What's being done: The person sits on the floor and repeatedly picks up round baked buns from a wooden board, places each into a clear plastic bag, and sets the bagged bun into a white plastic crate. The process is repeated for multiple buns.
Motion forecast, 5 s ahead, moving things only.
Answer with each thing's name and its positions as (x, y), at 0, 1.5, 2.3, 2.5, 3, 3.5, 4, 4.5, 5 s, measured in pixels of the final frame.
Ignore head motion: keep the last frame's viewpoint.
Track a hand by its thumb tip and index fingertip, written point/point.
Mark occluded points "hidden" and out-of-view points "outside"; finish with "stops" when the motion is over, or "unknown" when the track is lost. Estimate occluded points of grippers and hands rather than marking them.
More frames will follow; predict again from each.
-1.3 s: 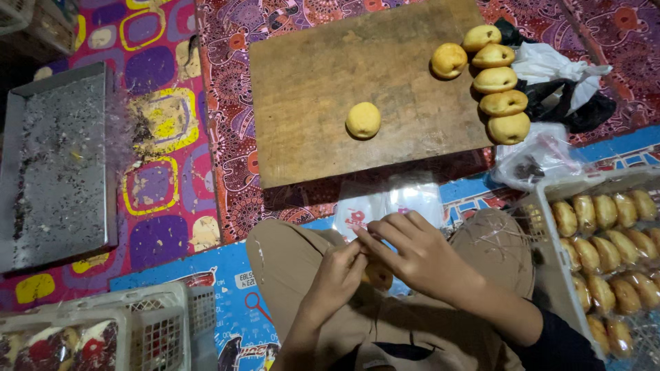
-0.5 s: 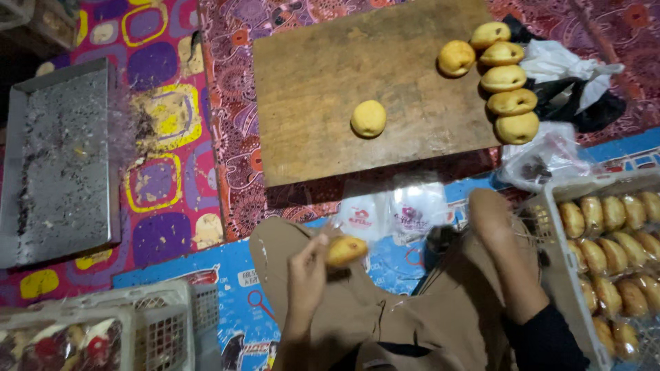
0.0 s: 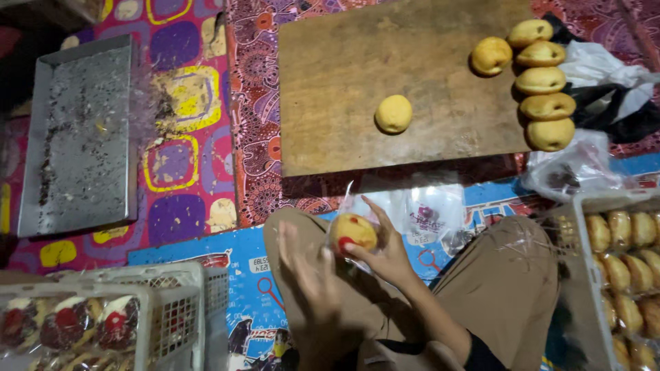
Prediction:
bagged bun with red logo: (354, 235) hidden (331, 195) stops
round golden bun: (492, 56) (492, 56) (492, 56) (492, 56) (492, 56) (492, 56) (413, 127) (351, 184) (415, 280)
clear bag with red logo: (376, 214) (376, 214) (369, 217) (376, 214) (465, 191) (325, 170) (324, 171) (344, 179) (415, 281)
left hand: (326, 248)/(300, 226) (322, 192)/(309, 190) (371, 249)/(366, 238) (359, 232)/(347, 219) (481, 236)/(490, 219) (298, 159)/(312, 158) (295, 168)/(315, 159) (329, 181)/(335, 159) (402, 246)/(410, 239)
right hand: (347, 244)/(365, 195) (383, 197)/(384, 197) (368, 209)/(379, 199) (384, 207)/(388, 206) (443, 222)/(439, 204) (454, 98)/(480, 83) (405, 151)/(426, 126) (369, 214)/(386, 181) (400, 242)/(397, 223)

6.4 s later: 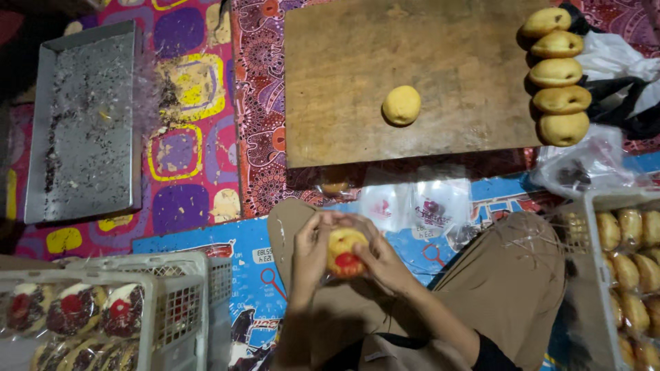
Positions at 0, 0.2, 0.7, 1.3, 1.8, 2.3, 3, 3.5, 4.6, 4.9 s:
round golden bun: (346, 253) (340, 255) (315, 238) (337, 186) stops
round yellow bun: (564, 128) (564, 128) (564, 128) (564, 128) (564, 128) (564, 128) (571, 139) (501, 216) (454, 306) (417, 269)
clear bag with red logo: (346, 253) (340, 252) (317, 240) (338, 185) stops
clear bag with dark logo: (438, 206) (438, 206) (438, 206) (438, 206) (456, 203) (471, 205) (418, 163) (435, 182) (461, 308) (419, 270)
left hand: (327, 218)/(338, 221) (317, 215)/(324, 222) (295, 238)/(291, 242) (329, 179)/(309, 176) (469, 221)/(465, 208) (466, 168)/(459, 153) (405, 141)/(414, 137) (422, 170)/(432, 153) (442, 274)/(440, 272) (399, 246)/(412, 239)
right hand: (355, 242)/(348, 214) (365, 218)/(354, 217) (350, 247)/(352, 251) (445, 196)/(447, 185) (466, 236)/(462, 226) (475, 230)/(470, 218) (555, 156)/(586, 153) (502, 235)/(524, 222) (465, 280)/(456, 261) (518, 211)/(518, 208)

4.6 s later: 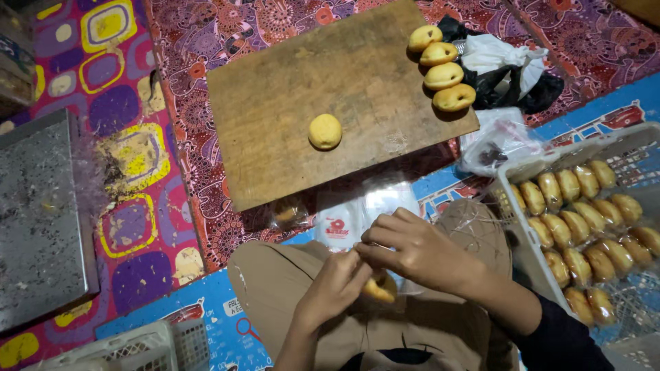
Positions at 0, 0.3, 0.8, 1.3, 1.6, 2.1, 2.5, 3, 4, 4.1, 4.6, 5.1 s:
bagged bun with red logo: hidden hidden hidden hidden hidden hidden (302, 211) (596, 261) hidden hidden hidden hidden
round golden bun: (288, 214) (288, 214) (288, 214) (288, 214) (288, 214) (295, 217) (300, 219) (581, 271) hidden hidden hidden hidden
round yellow bun: (378, 289) (349, 265) (307, 240) (281, 263) (265, 265) (281, 209) (300, 230) (577, 288) hidden hidden hidden hidden
clear bag with red logo: (288, 214) (288, 214) (288, 214) (288, 214) (288, 214) (295, 217) (300, 220) (580, 271) hidden hidden hidden hidden
clear bag with dark logo: (382, 289) (348, 265) (303, 237) (278, 257) (266, 265) (280, 208) (300, 229) (584, 286) hidden hidden hidden hidden
left hand: (368, 263)/(369, 263) (327, 248)/(341, 240) (273, 264)/(260, 241) (242, 246)/(247, 244) (244, 276)/(246, 278) (269, 192)/(263, 197) (294, 204)/(301, 208) (415, 249)/(418, 225) (291, 251)/(282, 243) (285, 255)/(277, 248) (321, 240)/(318, 228) (344, 233)/(337, 222)
right hand: (380, 262)/(365, 247) (431, 192)/(431, 189) (298, 261)/(303, 210) (294, 219)/(291, 226) (289, 260)/(292, 263) (275, 185)/(291, 181) (302, 212)/(305, 201) (571, 297)/(594, 268) (428, 215)/(430, 204) (381, 203)/(384, 190) (377, 195)/(374, 185) (379, 207)/(376, 206)

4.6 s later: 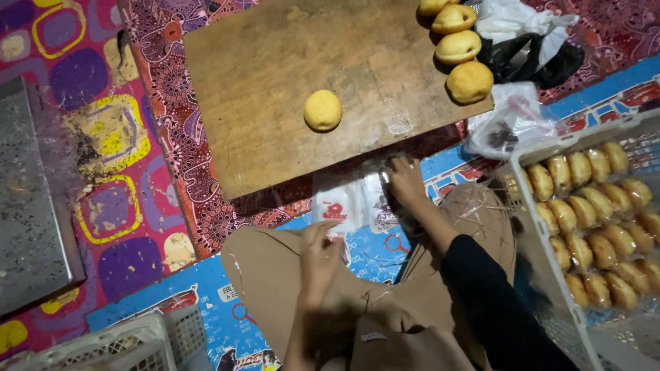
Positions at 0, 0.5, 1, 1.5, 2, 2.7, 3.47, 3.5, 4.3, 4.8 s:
round browned bun: (469, 81) (469, 81) (469, 81) (469, 81) (473, 77) (407, 182) (368, 174) (368, 176) (435, 260) (419, 255)
clear bag with dark logo: (384, 198) (385, 199) (473, 177) (426, 176) (343, 159) (352, 175) (362, 175) (363, 177) (439, 261) (427, 254)
left hand: (339, 239)/(335, 225) (364, 231)/(354, 218) (474, 223)/(485, 199) (421, 184)/(414, 161) (307, 146)/(331, 136) (323, 181)/(334, 142) (362, 191)/(377, 142) (360, 191)/(379, 147) (420, 233)/(423, 231) (412, 235)/(412, 233)
right hand: (391, 180)/(388, 170) (395, 195)/(391, 194) (453, 201)/(460, 169) (433, 205)/(438, 182) (459, 93)/(497, 75) (404, 213)/(436, 180) (393, 217)/(419, 183) (401, 218)/(424, 190) (440, 234)/(436, 217) (443, 211)/(442, 202)

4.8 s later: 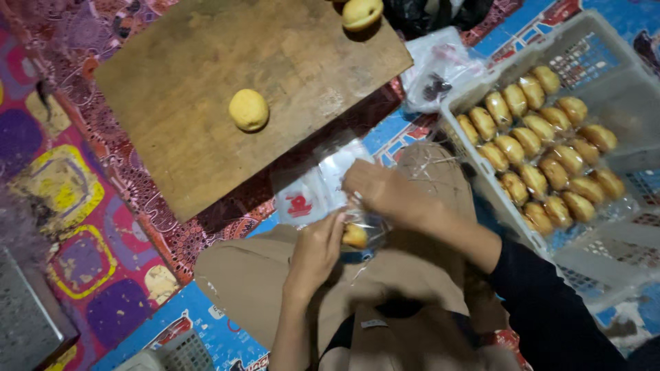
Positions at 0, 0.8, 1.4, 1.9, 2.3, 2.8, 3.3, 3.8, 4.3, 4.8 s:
round browned bun: (354, 236) (307, 243) (269, 233) (231, 266) (235, 266) outside (633, 161) stops
clear bag with dark logo: (360, 233) (307, 243) (264, 232) (226, 261) (237, 266) outside (633, 161) stops
left hand: (339, 219)/(342, 217) (291, 237)/(299, 228) (235, 257)/(220, 237) (194, 265)/(197, 263) (228, 282)/(227, 286) (322, 213)/(316, 200) (307, 205)/(306, 198) (314, 204)/(317, 198) (304, 210)/(308, 204) (318, 223)/(320, 218)
right hand: (366, 187)/(362, 179) (355, 164)/(353, 161) (272, 253)/(272, 196) (240, 225)/(243, 231) (257, 267)/(265, 247) (640, 176)/outside (647, 171)/(658, 162) (644, 190)/(616, 168) (655, 204)/(621, 186) (567, 182)/(557, 176)

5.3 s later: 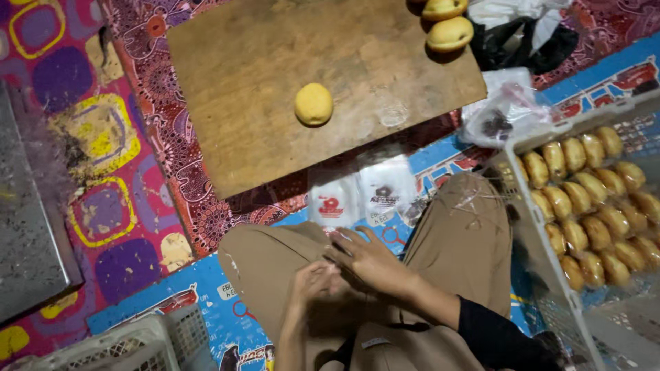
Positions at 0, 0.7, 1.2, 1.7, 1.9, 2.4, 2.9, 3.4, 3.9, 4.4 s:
round yellow bun: (450, 34) (450, 34) (450, 34) (450, 34) (450, 34) (450, 34) (376, 160) (324, 187) (384, 270) (376, 271)
clear bag with dark logo: (386, 190) (386, 190) (380, 189) (455, 188) (470, 185) (309, 175) (310, 164) (318, 183) (385, 269) (380, 271)
left hand: (313, 268)/(321, 269) (199, 277)/(191, 264) (313, 326)/(297, 274) (465, 225)/(477, 208) (474, 229)/(483, 209) (286, 161)/(298, 156) (270, 168)/(299, 144) (296, 185)/(306, 157) (370, 243)/(379, 236) (358, 250)/(357, 251)
right hand: (352, 268)/(336, 246) (381, 173)/(378, 167) (389, 184)/(389, 184) (448, 221)/(443, 197) (462, 191)/(477, 153) (423, 76)/(459, 52) (374, 177)/(398, 141) (358, 225)/(353, 212) (365, 241)/(367, 225) (381, 234)/(377, 222)

